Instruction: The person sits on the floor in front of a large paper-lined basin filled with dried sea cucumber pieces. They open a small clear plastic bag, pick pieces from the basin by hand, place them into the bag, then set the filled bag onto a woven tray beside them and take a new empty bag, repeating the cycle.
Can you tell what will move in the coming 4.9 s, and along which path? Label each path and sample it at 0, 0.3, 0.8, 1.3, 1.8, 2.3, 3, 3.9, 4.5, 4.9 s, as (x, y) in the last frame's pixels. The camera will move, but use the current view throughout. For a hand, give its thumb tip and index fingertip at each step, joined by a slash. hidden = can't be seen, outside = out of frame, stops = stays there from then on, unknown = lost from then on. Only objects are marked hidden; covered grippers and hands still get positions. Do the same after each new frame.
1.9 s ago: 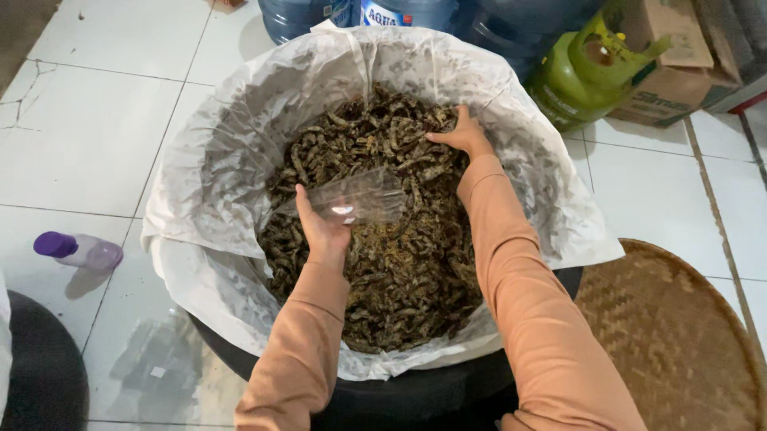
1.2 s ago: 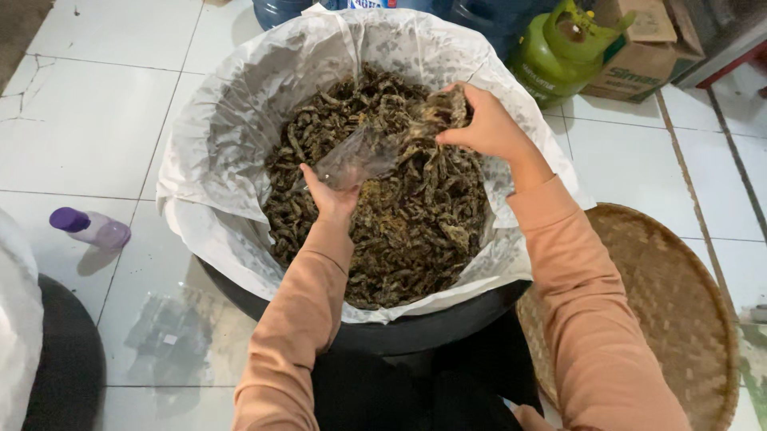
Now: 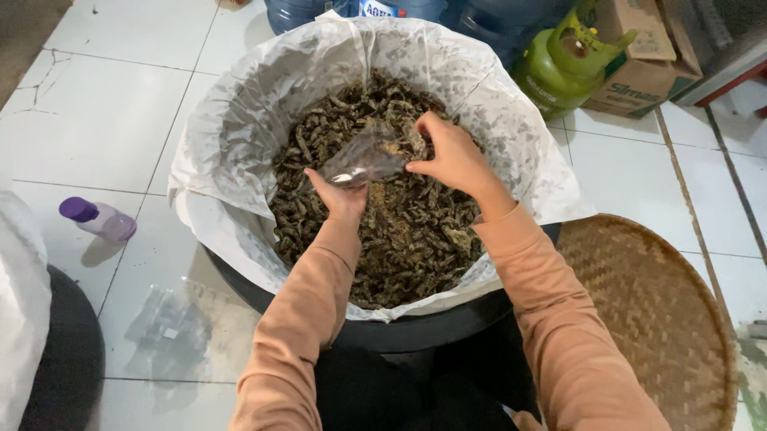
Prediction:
small clear plastic bag: (362, 157) (364, 159) (354, 156) (344, 167) (356, 161) (350, 165) (338, 162) (352, 160) stops
left hand: (303, 167)/(339, 149) (309, 163)/(347, 149) (297, 166)/(330, 149) (295, 158)/(318, 138) (311, 149)/(332, 142) (320, 154)/(338, 150) (297, 155)/(315, 146) (329, 160)/(346, 152) (319, 163)/(337, 155) (319, 163)/(343, 154)
right hand: (405, 167)/(417, 126) (398, 164)/(399, 135) (411, 151)/(405, 138) (374, 208)/(371, 197) (389, 186)/(389, 183) (393, 169)/(378, 161) (422, 147)/(426, 123) (380, 173)/(389, 146) (384, 174)/(390, 164) (393, 178)/(389, 166)

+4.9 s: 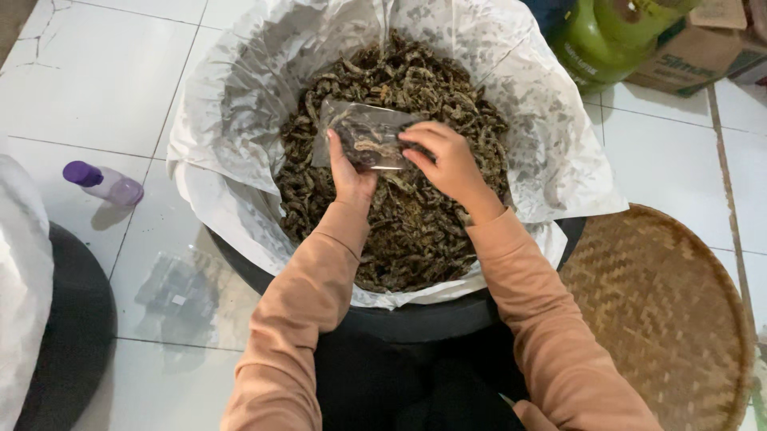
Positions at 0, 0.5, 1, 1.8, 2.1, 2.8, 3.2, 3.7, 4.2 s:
small clear plastic bag: (368, 135) (380, 131) (350, 129) (323, 163) (334, 153) (398, 168) (406, 173) (441, 181) (630, 305)
pale dried sea cucumber piece: hidden hidden hidden (420, 155) (417, 148) (466, 179) (475, 198) hidden hidden
left hand: (331, 131)/(356, 122) (337, 122)/(357, 116) (313, 121)/(336, 111) (291, 160)/(309, 150) (302, 146)/(320, 139) (361, 165)/(380, 152) (374, 168)/(395, 156) (428, 180)/(442, 172) (194, 220)/(162, 213)
right hand: (408, 153)/(404, 140) (436, 125)/(432, 120) (448, 158)/(446, 135) (419, 167)/(423, 157) (433, 146)/(432, 137) (473, 210)/(486, 218) (485, 226)/(497, 234) (459, 231)/(477, 202) (596, 324)/(649, 327)

